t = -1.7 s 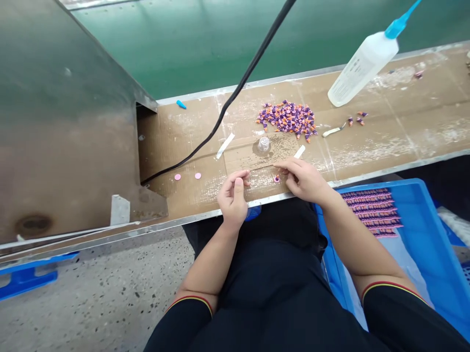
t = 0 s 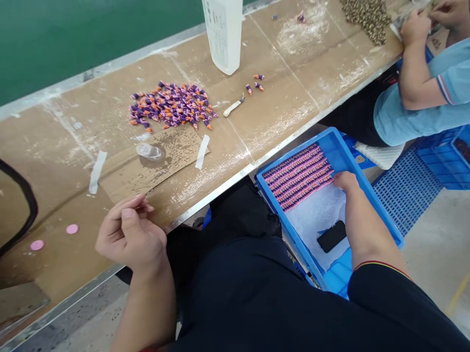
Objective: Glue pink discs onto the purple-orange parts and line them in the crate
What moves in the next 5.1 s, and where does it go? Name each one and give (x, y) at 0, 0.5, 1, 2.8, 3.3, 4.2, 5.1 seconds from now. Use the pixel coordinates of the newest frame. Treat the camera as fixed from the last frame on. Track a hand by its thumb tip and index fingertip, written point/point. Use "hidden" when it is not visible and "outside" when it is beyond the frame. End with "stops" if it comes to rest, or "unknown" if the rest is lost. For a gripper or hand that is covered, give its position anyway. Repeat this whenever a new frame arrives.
small pink disc: hidden hidden hidden hidden (93, 239) (128, 214) (128, 216)
small purple-orange part: hidden hidden hidden (143, 153) (124, 167) (131, 217) (132, 220)
left hand: (135, 208)/(140, 201) (124, 219)/(140, 210) outside unknown
right hand: (332, 180)/(332, 183) (250, 151)/(249, 150) (209, 134)/(210, 128) (144, 155)/(150, 158) (128, 172)/(130, 170) (135, 215)/(132, 215) (136, 218)/(132, 219)

